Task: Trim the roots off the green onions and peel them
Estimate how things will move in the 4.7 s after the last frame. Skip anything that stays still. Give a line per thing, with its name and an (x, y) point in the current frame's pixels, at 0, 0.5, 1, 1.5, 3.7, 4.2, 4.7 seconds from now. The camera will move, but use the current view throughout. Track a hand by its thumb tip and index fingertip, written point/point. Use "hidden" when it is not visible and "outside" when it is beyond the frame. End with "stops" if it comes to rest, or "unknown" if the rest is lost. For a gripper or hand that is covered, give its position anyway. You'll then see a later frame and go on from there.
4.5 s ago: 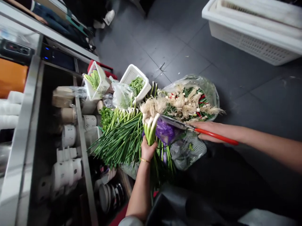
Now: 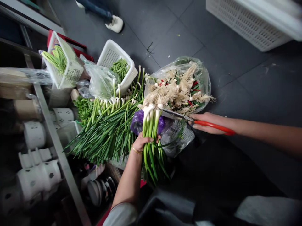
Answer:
red-handled scissors: (194, 121) (193, 115) (197, 117) (201, 119) (195, 124) (191, 127) (188, 129)
bunch of green onions: (150, 138) (151, 135) (153, 137) (150, 137) (151, 143) (150, 145) (153, 146)
left hand: (153, 140)/(156, 136) (157, 139)/(155, 133) (158, 143)/(155, 127) (154, 139)/(145, 125) (154, 144)/(145, 131) (154, 146)/(145, 133) (159, 146)/(150, 133)
right hand: (195, 124)/(191, 122) (193, 122)/(189, 116) unknown

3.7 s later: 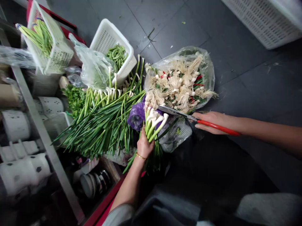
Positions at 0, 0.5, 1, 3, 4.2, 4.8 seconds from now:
red-handled scissors: (197, 121) (193, 123) (189, 125) (190, 120) hidden (204, 110)
bunch of green onions: (149, 138) (148, 140) (151, 142) (154, 143) (148, 128) (142, 131)
left hand: (152, 139)/(143, 126) (152, 141)/(144, 127) (157, 141)/(149, 128) (158, 145)/(153, 131) (153, 132)/(153, 121) (150, 133)/(146, 123)

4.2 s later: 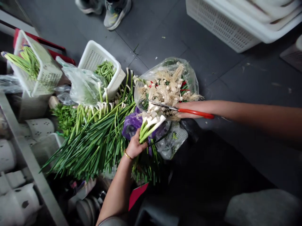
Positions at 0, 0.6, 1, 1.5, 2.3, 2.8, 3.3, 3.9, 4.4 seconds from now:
red-handled scissors: hidden (191, 114) (181, 108) (176, 112) (181, 107) (176, 121) (171, 132) (156, 122) (155, 121)
bunch of green onions: (142, 138) (136, 142) (138, 141) (136, 140) (143, 142) outside (76, 137) stops
bunch of green onions: hidden hidden hidden hidden hidden (139, 155) (139, 155) (147, 149) (146, 149)
left hand: (147, 142)/(146, 130) (144, 143)/(139, 134) (146, 144)/(141, 135) (145, 142)/(139, 134) (147, 149)/(143, 135) (23, 148)/(8, 144) (75, 131)/(68, 128) (145, 143)/(137, 141) (152, 145)/(147, 140)

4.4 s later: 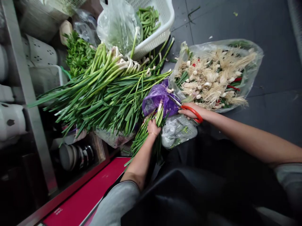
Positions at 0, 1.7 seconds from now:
red-handled scissors: (183, 106) (233, 124)
bunch of green onions: (152, 129) (177, 114)
left hand: (158, 128)/(156, 121) (182, 118)/(177, 113)
right hand: (178, 112)/(182, 113) (232, 128)/(224, 117)

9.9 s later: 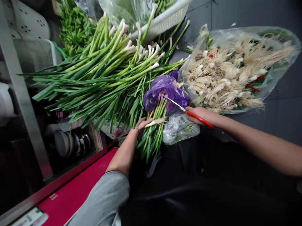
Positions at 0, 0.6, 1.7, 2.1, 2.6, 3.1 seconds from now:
red-handled scissors: (187, 112) (191, 110) (196, 108) (195, 108) stops
single green onion: (149, 124) (151, 134) (143, 114) (148, 114) (156, 113) (161, 109)
left hand: (153, 119)/(149, 118) (152, 121)/(149, 120) (145, 117)/(145, 121) (157, 117)/(155, 117) (157, 117)/(158, 116) (167, 116)/(160, 110)
right hand: (187, 117)/(188, 114) (191, 116)/(191, 115) (196, 114)/(197, 114) (195, 115)/(196, 114) stops

